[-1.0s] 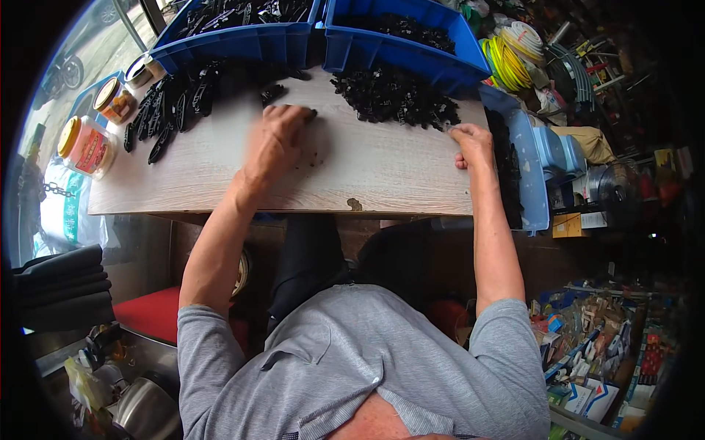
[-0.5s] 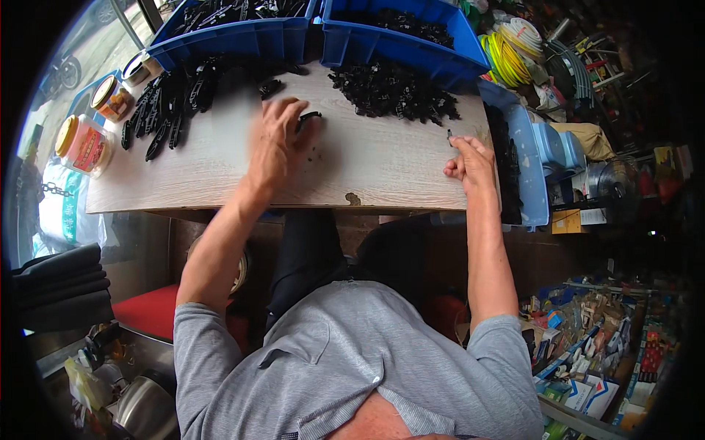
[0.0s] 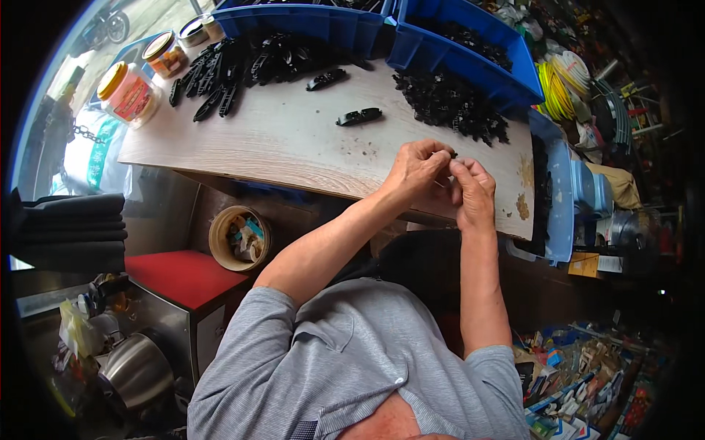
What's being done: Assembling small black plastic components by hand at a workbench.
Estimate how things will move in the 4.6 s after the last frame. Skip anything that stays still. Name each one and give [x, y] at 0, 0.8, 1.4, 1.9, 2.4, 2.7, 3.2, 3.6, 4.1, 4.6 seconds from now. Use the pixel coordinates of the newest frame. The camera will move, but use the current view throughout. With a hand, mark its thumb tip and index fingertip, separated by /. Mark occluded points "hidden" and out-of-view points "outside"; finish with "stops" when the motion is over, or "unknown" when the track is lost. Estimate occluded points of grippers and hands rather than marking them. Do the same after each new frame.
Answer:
long black plastic housing: [359, 117] [373, 123] [428, 167] [425, 166] [428, 166] [428, 166] [508, 152] hidden hidden hidden
long black plastic housing: [326, 79] [326, 79] [326, 79] [326, 79] [326, 79] [326, 79] [332, 78] [370, 110] [374, 117] [367, 119]
small black clip with spring: hidden hidden hidden hidden hidden hidden hidden hidden [488, 144] [462, 164]
left hand: [447, 154]/[450, 154] [366, 135]/[367, 124] [434, 175]/[431, 162] [435, 153]/[431, 166] [428, 155]/[428, 165] [421, 156]/[424, 160] [335, 88]/[332, 76] [352, 121]/[360, 109] [373, 129]/[374, 118] [455, 168]/[457, 155]
right hand: [454, 161]/[454, 162] [456, 162]/[455, 163] [449, 163]/[448, 158] [444, 159]/[442, 156] [440, 158]/[437, 156] [433, 159]/[432, 171] [524, 160]/[510, 171] [504, 149]/[505, 153] [491, 148]/[493, 153] [467, 162]/[463, 172]

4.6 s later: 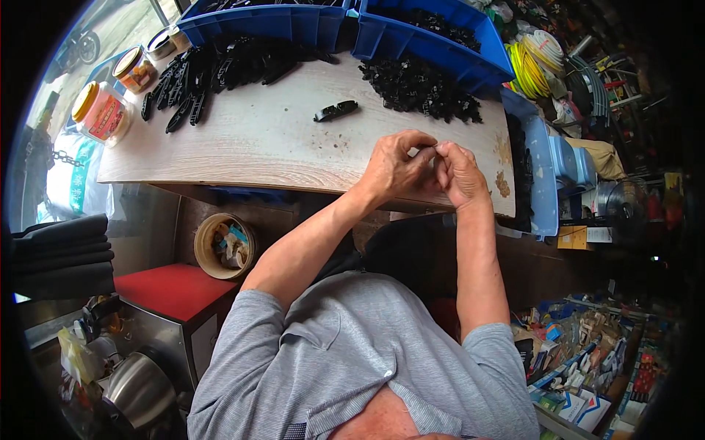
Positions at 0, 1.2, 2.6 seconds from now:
long black plastic housing: [336, 111] [357, 127] [407, 156]
small black clip with spring: [436, 146] [420, 146] hidden
left hand: [429, 150]/[430, 138] [348, 137]/[348, 122] [400, 148]/[400, 154]
right hand: [440, 144]/[437, 155] [432, 144]/[430, 145] [414, 149]/[418, 166]

